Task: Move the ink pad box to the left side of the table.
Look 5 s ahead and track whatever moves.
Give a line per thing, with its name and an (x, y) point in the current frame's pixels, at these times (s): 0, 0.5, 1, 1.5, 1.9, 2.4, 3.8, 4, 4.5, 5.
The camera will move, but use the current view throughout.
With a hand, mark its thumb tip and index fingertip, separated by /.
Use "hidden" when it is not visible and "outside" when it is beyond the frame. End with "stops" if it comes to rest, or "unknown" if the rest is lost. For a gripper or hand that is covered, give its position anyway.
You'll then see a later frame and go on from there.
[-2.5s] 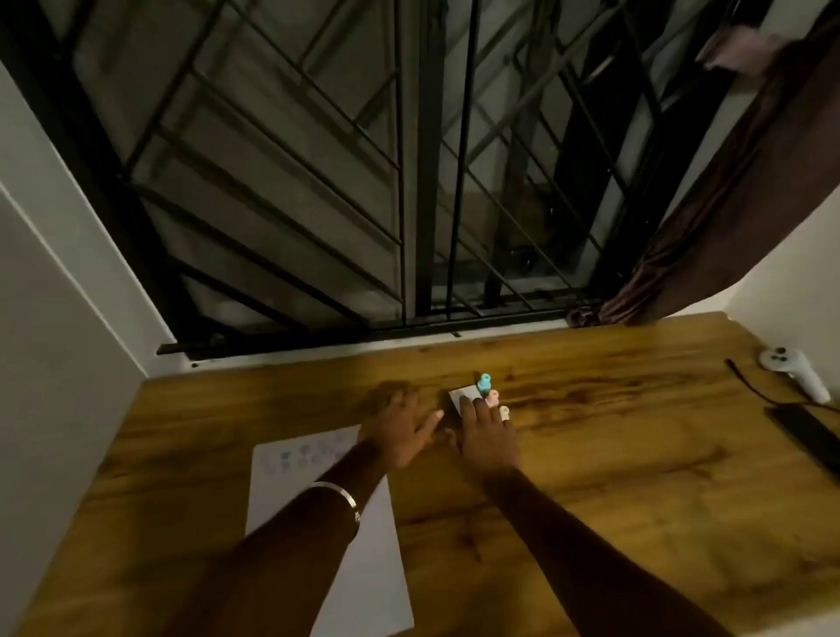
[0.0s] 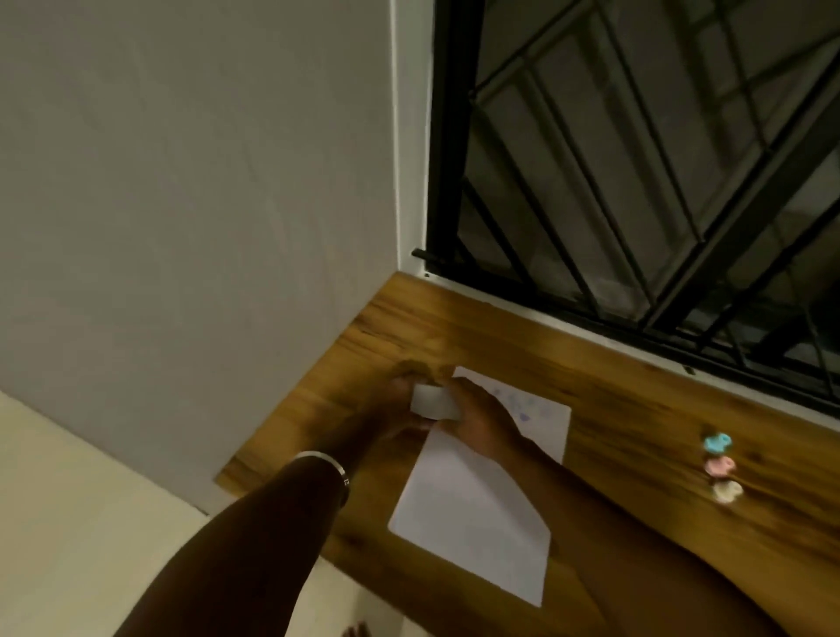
ink pad box with white lid: (434, 402) (342, 415) (341, 423) (342, 420) (346, 420) (349, 408) (346, 415) stops
left hand: (430, 424)/(428, 392) (333, 433)/(326, 395) (329, 437)/(321, 390) (325, 435)/(323, 405) (323, 411)/(321, 412) (318, 390)/(316, 394) (318, 406)/(305, 393) (316, 405)/(304, 401) (315, 411)/(305, 398) (347, 388)/(341, 369)
right hand: (435, 422)/(438, 377) (332, 435)/(338, 386) (335, 441)/(335, 395) (336, 427)/(336, 403) (349, 402)/(350, 404) (368, 387)/(371, 385) (364, 395)/(368, 401) (368, 397)/(368, 399) (368, 399)/(367, 396) (389, 383)/(395, 379)

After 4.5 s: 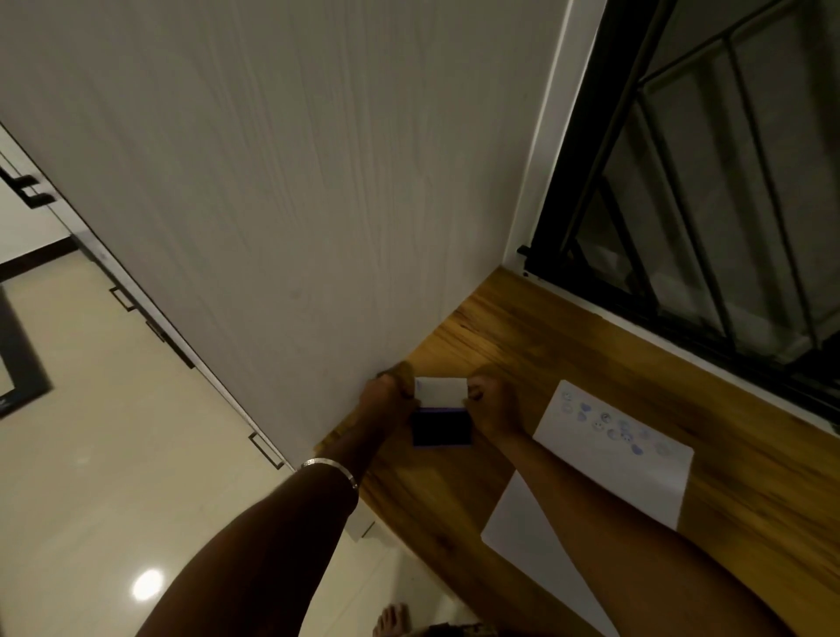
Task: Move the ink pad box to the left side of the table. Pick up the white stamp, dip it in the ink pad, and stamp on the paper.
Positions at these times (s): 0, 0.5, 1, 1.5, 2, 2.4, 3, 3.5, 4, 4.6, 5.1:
small white stamp: hidden outside outside outside outside outside (681, 477) (485, 403) (440, 414) stops
left hand: (415, 402)/(405, 386) (454, 385)/(447, 364) (569, 414)/(567, 393) (746, 533)/(751, 504) outside outside (684, 491)/(677, 482) (483, 415)/(481, 399) (407, 381)/(407, 374) (420, 404)/(408, 403) (420, 402)/(409, 403)
right hand: (471, 400)/(468, 396) (496, 388)/(499, 384) (601, 440)/(613, 424) (813, 589)/(820, 576) outside outside (675, 475)/(681, 478) (483, 403)/(484, 405) (433, 413)/(437, 408) stops

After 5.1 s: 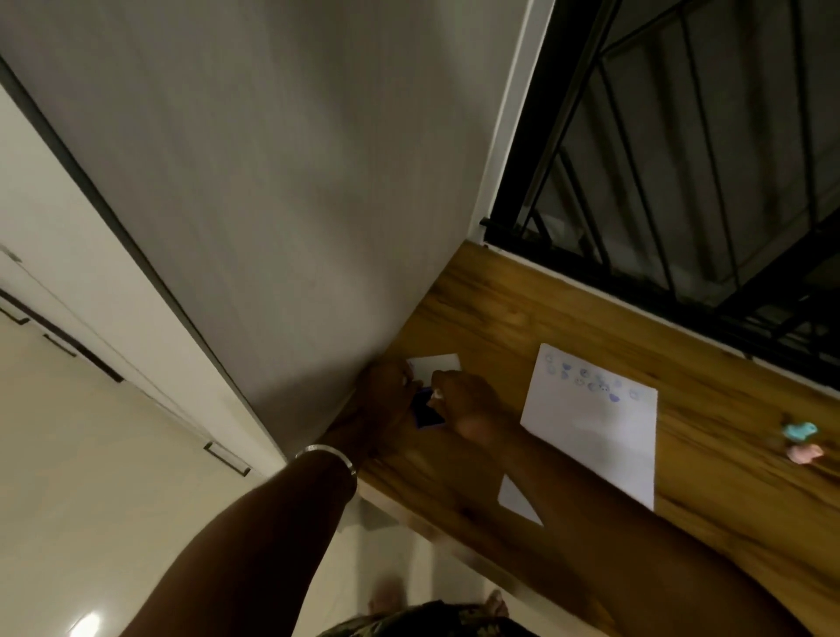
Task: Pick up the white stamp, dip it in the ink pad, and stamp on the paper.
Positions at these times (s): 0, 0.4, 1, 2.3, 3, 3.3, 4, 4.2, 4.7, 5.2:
small white stamp: (434, 395) (457, 379) (645, 407) (631, 395) (663, 406) (639, 413) (590, 407) (591, 407) (614, 415) (734, 455)
left hand: (420, 382)/(407, 384) (427, 367)/(415, 369) (622, 481)/(619, 424) (624, 487)/(623, 417) (632, 467)/(622, 411) (603, 406)/(608, 414) (595, 395)/(590, 392) (597, 397)/(594, 395) (617, 405)/(617, 402) (710, 446)/(704, 448)
right hand: (433, 393)/(438, 391) (453, 379)/(454, 376) (640, 403)/(641, 403) (635, 390)/(643, 384) (654, 402)/(659, 403) (629, 410)/(634, 406) (597, 403)/(590, 394) (597, 404)/(598, 390) (617, 413)/(615, 398) (738, 463)/(733, 447)

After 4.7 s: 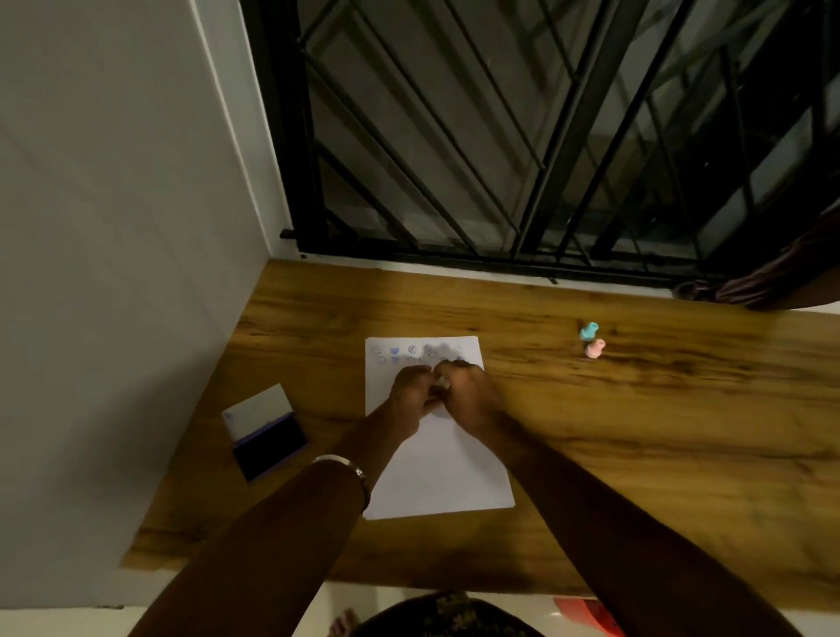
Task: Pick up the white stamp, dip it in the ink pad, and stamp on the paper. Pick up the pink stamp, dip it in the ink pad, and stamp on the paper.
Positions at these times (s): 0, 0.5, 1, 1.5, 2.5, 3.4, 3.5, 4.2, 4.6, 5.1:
small white stamp: (441, 382) (541, 376) (603, 376) (599, 366) stops
small pink stamp: (595, 348) (595, 348) (595, 348) (595, 348) (555, 334) (305, 394) (285, 414) (267, 443) (267, 443) (315, 406)
left hand: (437, 374)/(439, 370) (517, 378)/(518, 380) (575, 387)/(577, 358) (574, 375)/(571, 350) (532, 328)/(532, 335) (249, 379)/(267, 392) (205, 395)/(231, 405) (218, 416)/(232, 438) (217, 410)/(230, 438) (264, 394)/(263, 405)
right hand: (439, 381)/(437, 367) (543, 382)/(539, 370) (609, 375)/(605, 372) (604, 353)/(596, 346) (557, 328)/(562, 334) (293, 389)/(298, 393) (273, 410)/(278, 422) (260, 441)/(267, 437) (261, 439)/(266, 429) (306, 406)/(312, 411)

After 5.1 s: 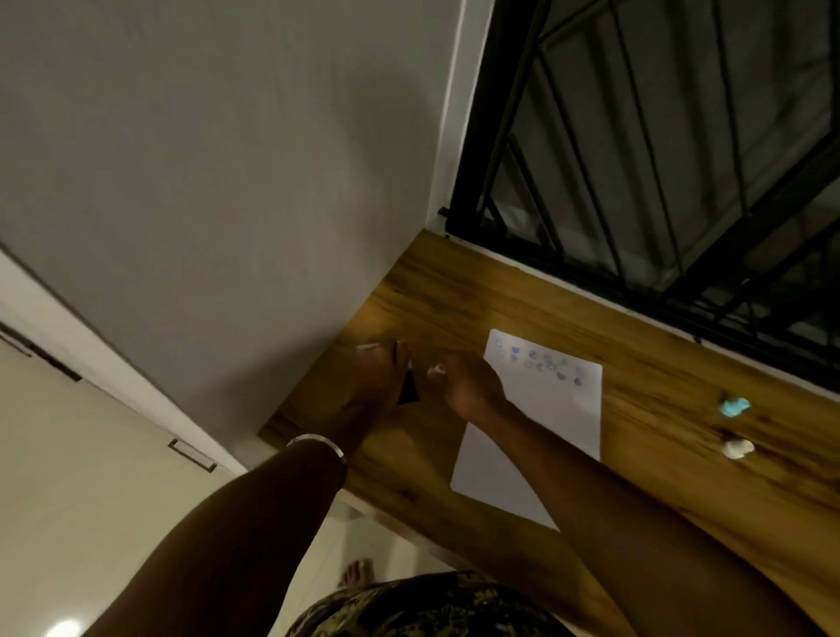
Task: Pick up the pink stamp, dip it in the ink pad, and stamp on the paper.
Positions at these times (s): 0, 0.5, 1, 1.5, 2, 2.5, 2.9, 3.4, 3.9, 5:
small pink stamp: (436, 372) (563, 387) (602, 382) (596, 380) (592, 381) (592, 380) (594, 395) (542, 376) (544, 387) (693, 408)
left hand: (403, 344)/(395, 354) (531, 376)/(523, 376) (590, 427)/(579, 388) (588, 433)/(588, 385) (585, 431)/(585, 384) (589, 434)/(584, 391) (554, 362)/(560, 382) (539, 368)/(537, 367) (540, 374)/(541, 387) (657, 400)/(653, 406)
right hand: (432, 369)/(433, 375) (557, 383)/(561, 380) (598, 379)/(602, 376) (589, 378)/(595, 376) (588, 377)/(597, 374) (585, 379)/(597, 376) (586, 388)/(592, 388) (539, 365)/(537, 370) (552, 381)/(547, 381) (702, 406)/(705, 409)

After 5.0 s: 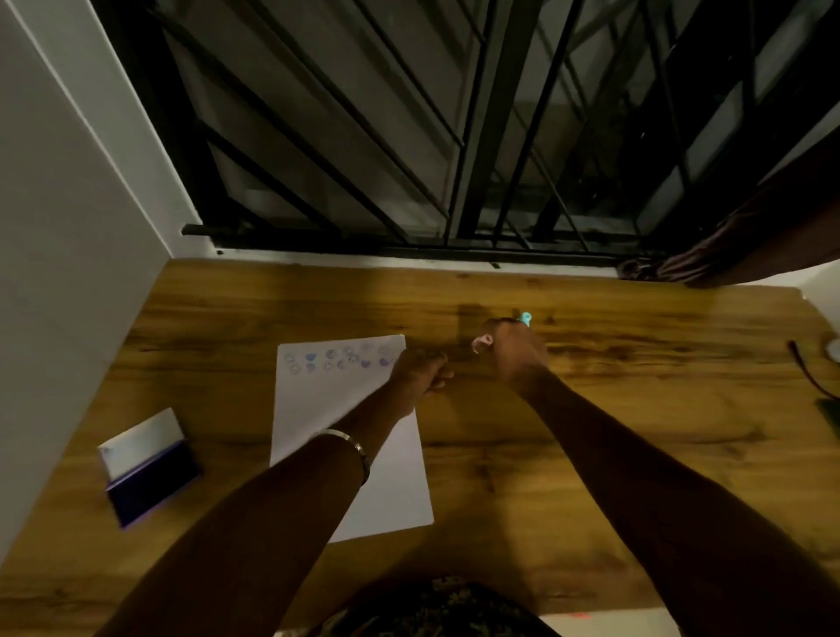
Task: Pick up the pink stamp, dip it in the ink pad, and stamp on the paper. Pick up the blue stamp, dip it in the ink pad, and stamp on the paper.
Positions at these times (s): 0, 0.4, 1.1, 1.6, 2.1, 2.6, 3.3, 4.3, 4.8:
small pink stamp: (482, 343) (521, 336) hidden hidden (529, 339) stops
small blue stamp: (525, 319) (525, 319) (525, 319) (519, 319) (455, 321) (324, 353) (142, 477) (147, 481) (201, 416)
left hand: (444, 354)/(445, 359) (470, 346)/(471, 352) (486, 342)/(486, 348) (477, 336)/(479, 343) (452, 322)/(455, 322) (278, 359)/(299, 370) (17, 463)/(60, 463) (50, 469)/(86, 473) (90, 425)/(126, 452)
right hand: (482, 341)/(489, 340) (522, 328)/(531, 327) (520, 326)/(540, 321) (522, 316)/(529, 313) (461, 313)/(463, 313) (306, 367)/(313, 360) (112, 496)/(132, 471) (124, 487)/(142, 467) (169, 435)/(194, 420)

